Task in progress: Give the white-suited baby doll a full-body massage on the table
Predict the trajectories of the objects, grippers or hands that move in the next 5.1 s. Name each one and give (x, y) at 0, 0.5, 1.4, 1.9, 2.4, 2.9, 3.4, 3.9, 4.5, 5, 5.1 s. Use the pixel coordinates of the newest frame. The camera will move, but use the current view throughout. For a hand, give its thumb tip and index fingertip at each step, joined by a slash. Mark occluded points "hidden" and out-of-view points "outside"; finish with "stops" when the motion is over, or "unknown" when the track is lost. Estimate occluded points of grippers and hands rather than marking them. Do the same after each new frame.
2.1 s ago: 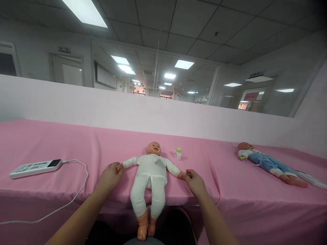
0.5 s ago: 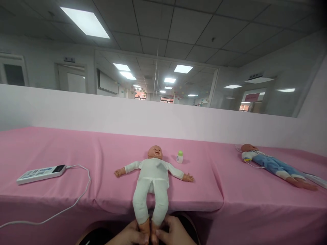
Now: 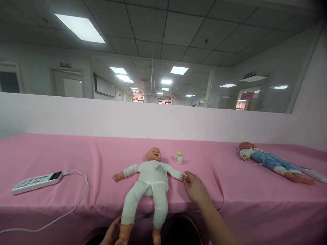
right hand: (185, 182)/(184, 174) (183, 181)/(184, 172) (154, 171)/(153, 170) unknown

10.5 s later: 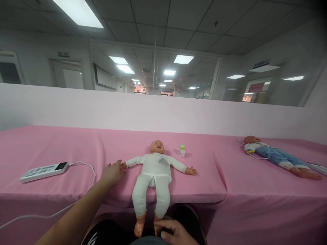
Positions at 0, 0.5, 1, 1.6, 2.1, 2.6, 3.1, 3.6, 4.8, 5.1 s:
left hand: (123, 170)/(122, 163) (128, 157)/(126, 151) (153, 164)/(154, 163) unknown
right hand: (161, 237)/(153, 228) (167, 232)/(166, 209) (162, 166)/(160, 159) (171, 211)/(165, 191) (171, 220)/(167, 199) (162, 174)/(160, 164) (170, 222)/(162, 201) (170, 207)/(164, 188) unknown

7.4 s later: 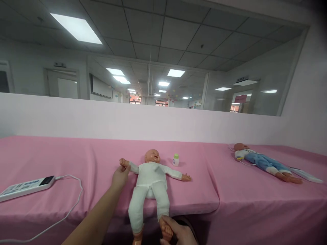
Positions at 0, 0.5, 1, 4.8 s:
left hand: (130, 165)/(130, 168) (147, 171)/(147, 170) unknown
right hand: (165, 244)/(160, 217) (161, 192)/(161, 177) outside/(163, 224) (160, 168)/(161, 170)

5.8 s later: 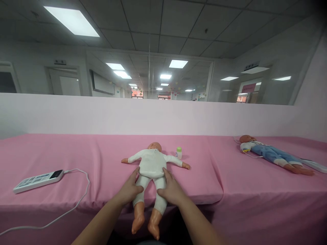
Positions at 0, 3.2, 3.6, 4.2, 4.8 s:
right hand: (160, 191)/(164, 167) (154, 163)/(154, 157) unknown

